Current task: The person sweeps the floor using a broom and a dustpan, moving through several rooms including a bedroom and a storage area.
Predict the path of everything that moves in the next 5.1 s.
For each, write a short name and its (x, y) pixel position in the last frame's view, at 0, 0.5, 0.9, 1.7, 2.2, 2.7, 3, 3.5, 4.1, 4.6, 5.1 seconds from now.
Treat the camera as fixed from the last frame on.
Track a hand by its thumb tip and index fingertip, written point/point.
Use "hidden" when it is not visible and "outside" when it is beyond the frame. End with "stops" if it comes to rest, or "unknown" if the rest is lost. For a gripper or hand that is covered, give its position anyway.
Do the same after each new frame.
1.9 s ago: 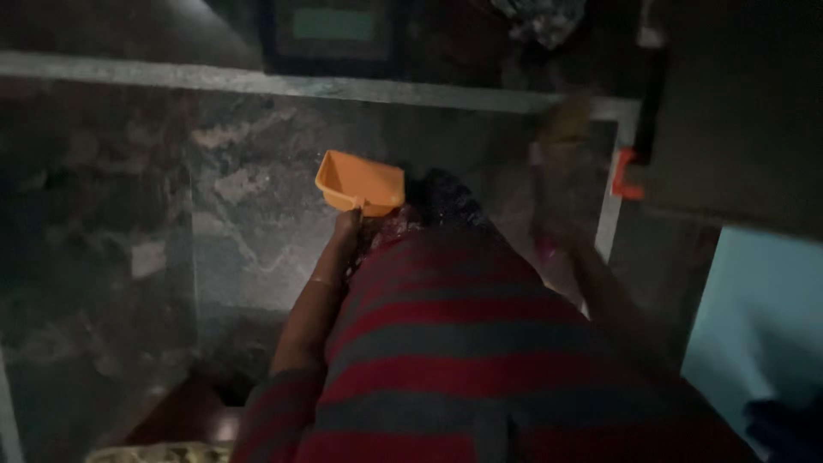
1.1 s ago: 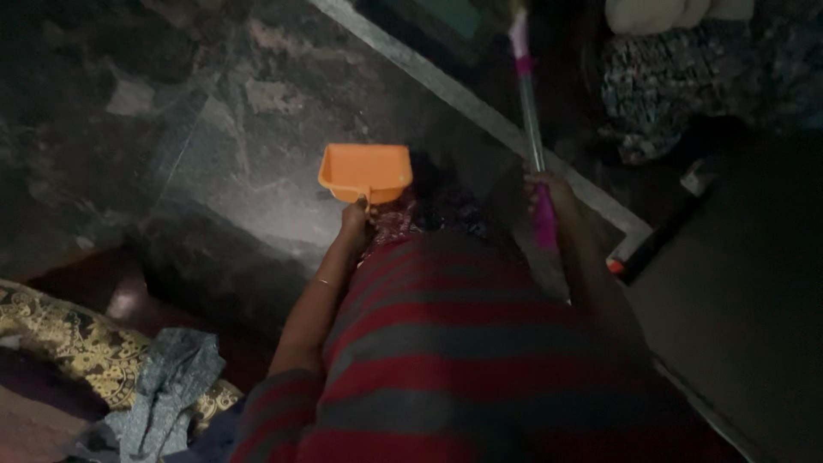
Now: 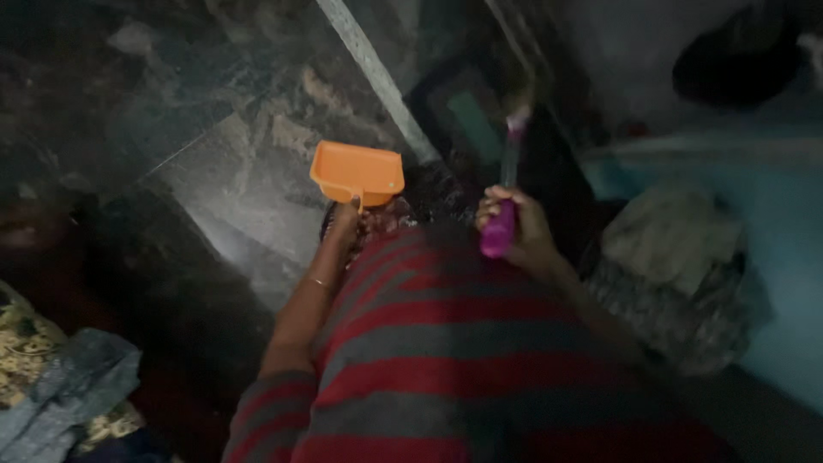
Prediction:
orange dustpan: (358, 172) (416, 172) (388, 223) (386, 214) (370, 173) (310, 143) (304, 125) (296, 107) (280, 38) (267, 16) outside
grass broom with pink handle: (514, 134) (454, 17) (379, 70) (455, 17) (362, 68) (425, 7) outside outside outside outside outside
left hand: (357, 195)/(365, 201) (411, 200)/(424, 206) (407, 238)/(417, 231) (398, 225)/(408, 226) (380, 189)/(390, 189) (319, 157)/(332, 161) (309, 137)/(322, 144) (295, 113)/(314, 123) (285, 61)/(303, 69) (270, 33)/(285, 36) (221, 8)/(238, 13)
right hand: (502, 193)/(501, 196) (490, 82)/(478, 99) (501, 119)/(519, 133) (549, 30)/(527, 42) (473, 115)/(471, 116) (488, 29)/(487, 29) (487, 29)/(486, 5) outside outside outside outside

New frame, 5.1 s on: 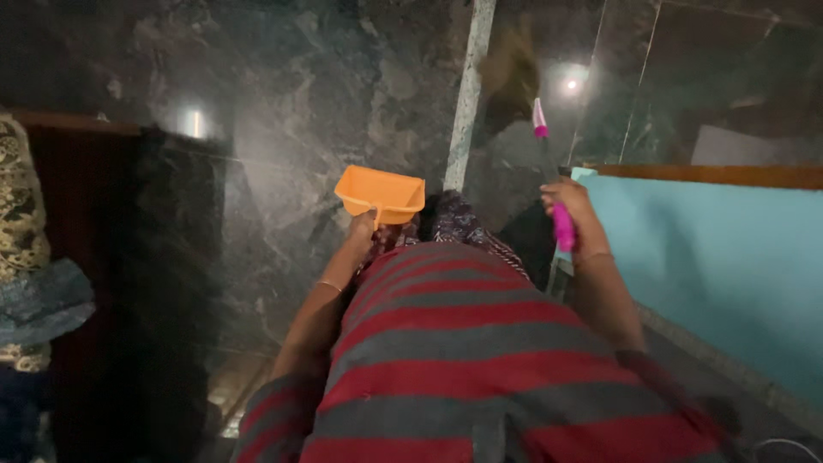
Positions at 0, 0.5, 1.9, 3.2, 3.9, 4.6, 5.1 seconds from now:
orange dustpan: (381, 194) (337, 160) (395, 28) outside outside outside outside
grass broom with pink handle: (541, 131) (334, 93) outside (616, 41) (626, 31) (716, 81) outside
left hand: (375, 203)/(383, 211) (336, 167)/(343, 177) (385, 50)/(391, 64) outside outside outside outside
right hand: (544, 186)/(550, 177) (395, 172)/(401, 145) (477, 24)/(486, 10) (539, 106)/(567, 109) (584, 56)/(584, 62) (685, 60)/(677, 66) (713, 29)/(708, 27)

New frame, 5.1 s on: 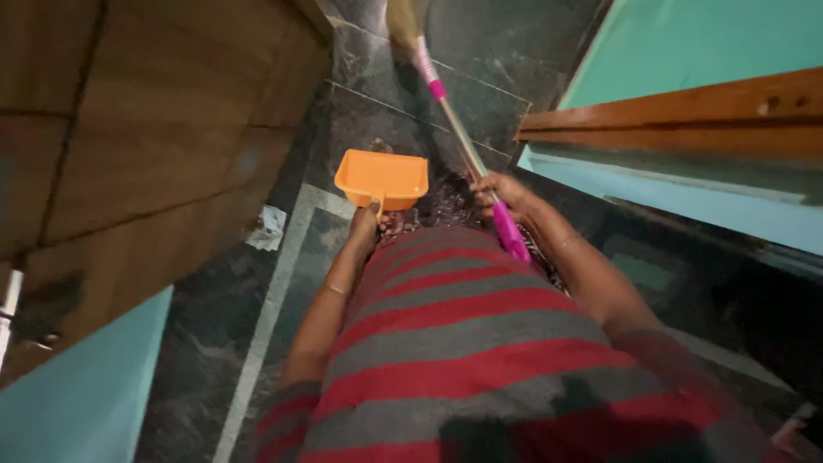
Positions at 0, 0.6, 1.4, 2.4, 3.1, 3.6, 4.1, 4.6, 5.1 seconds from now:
orange dustpan: (382, 177) (339, 105) (362, 61) outside outside outside outside outside outside
grass broom with pink handle: (437, 90) (429, 53) (443, 3) outside outside outside outside outside outside
left hand: (375, 199)/(381, 204) (340, 125)/(346, 136) (358, 77)/(366, 95) outside/(424, 12) outside outside outside outside outside
right hand: (477, 186)/(471, 176) (466, 159)/(472, 133) (453, 75)/(461, 73) outside outside outside outside outside outside

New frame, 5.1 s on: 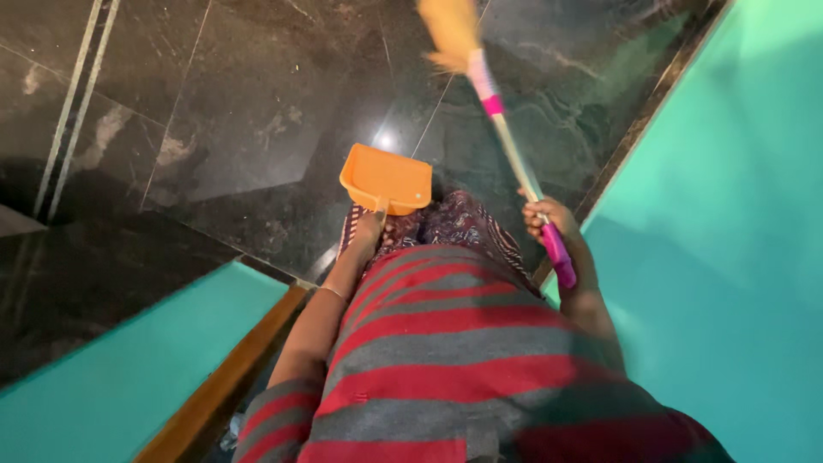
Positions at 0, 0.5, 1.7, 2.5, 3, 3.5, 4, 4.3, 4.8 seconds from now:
orange dustpan: (386, 179) (369, 145) (387, 49) (376, 93) (335, 112) (306, 153) (303, 158) (306, 159) (297, 154)
grass broom with pink handle: (492, 105) (554, 60) (585, 2) outside (306, 5) outside outside (289, 83) outside
left hand: (384, 204)/(389, 218) (367, 161)/(369, 183) (384, 76)/(390, 92) (384, 105)/(404, 119) (342, 119)/(356, 130) (316, 157)/(330, 160) (316, 167)/(329, 169) (318, 165)/(336, 168) (312, 159)/(333, 163)
right hand: (533, 206)/(520, 192) (542, 101)/(531, 104) (571, 25)/(579, 34) outside (389, 43)/(393, 38) (359, 35)/(364, 28) (352, 38)/(359, 30) (345, 96)/(346, 89) (306, 11)/(306, 8)

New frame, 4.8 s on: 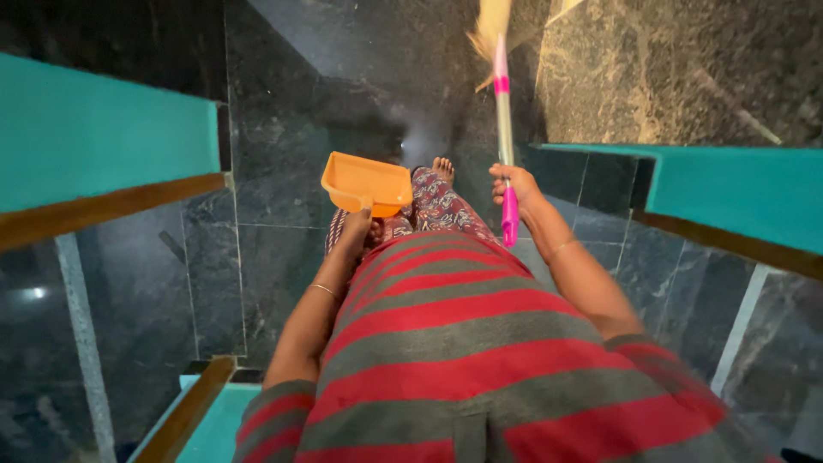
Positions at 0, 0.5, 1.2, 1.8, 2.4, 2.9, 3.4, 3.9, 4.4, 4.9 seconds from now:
orange dustpan: (366, 184) (384, 182) (406, 206) (396, 196) (354, 184) (299, 163) (303, 109) (319, 43) outside outside
grass broom with pink handle: (502, 85) (421, 105) (371, 160) (454, 11) (320, 167) outside (340, 24) outside outside outside
left hand: (369, 201)/(374, 222) (388, 202)/(395, 221) (403, 210)/(411, 219) (396, 203)/(414, 217) (341, 187)/(351, 194) (298, 173)/(311, 180) (310, 119)/(323, 134) (322, 52)/(334, 74) (354, 11)/(364, 31) outside/(368, 8)
right hand: (493, 171)/(495, 168) (467, 157)/(462, 162) (476, 192)/(472, 188) (505, 89)/(501, 65) (389, 163)/(375, 158) (367, 42)/(366, 27) (430, 48)/(424, 48) (505, 38)/(521, 1) (516, 9)/(518, 12) outside

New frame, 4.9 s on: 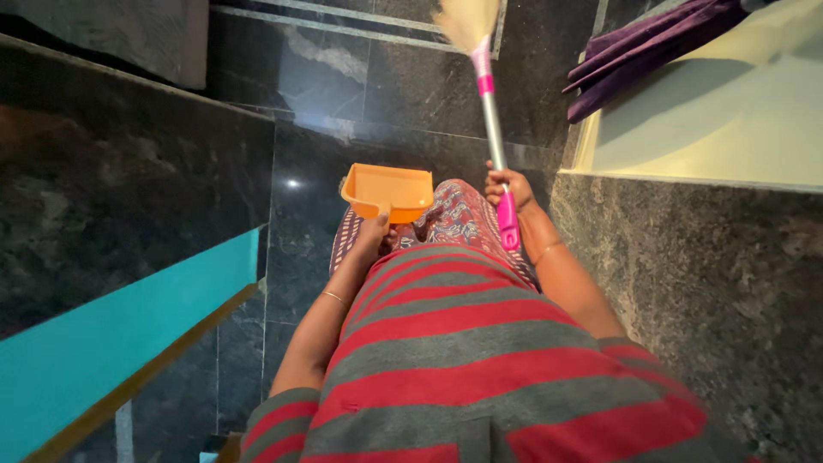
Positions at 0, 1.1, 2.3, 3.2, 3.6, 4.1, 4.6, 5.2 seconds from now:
orange dustpan: (387, 192) (303, 122) (313, 91) (327, 41) (318, 39) (263, 37) (220, 18) outside
grass broom with pink handle: (486, 84) (394, 48) (383, 43) outside outside outside outside outside
left hand: (384, 212)/(390, 231) (304, 135)/(313, 154) (313, 97)/(322, 111) (322, 58)/(335, 71) (314, 46)/(329, 66) (253, 34)/(263, 45) (216, 27)/(228, 45) outside
right hand: (493, 172)/(488, 165) (376, 113)/(377, 117) (448, 82)/(444, 78) (476, 9)/(470, 4) outside outside outside outside

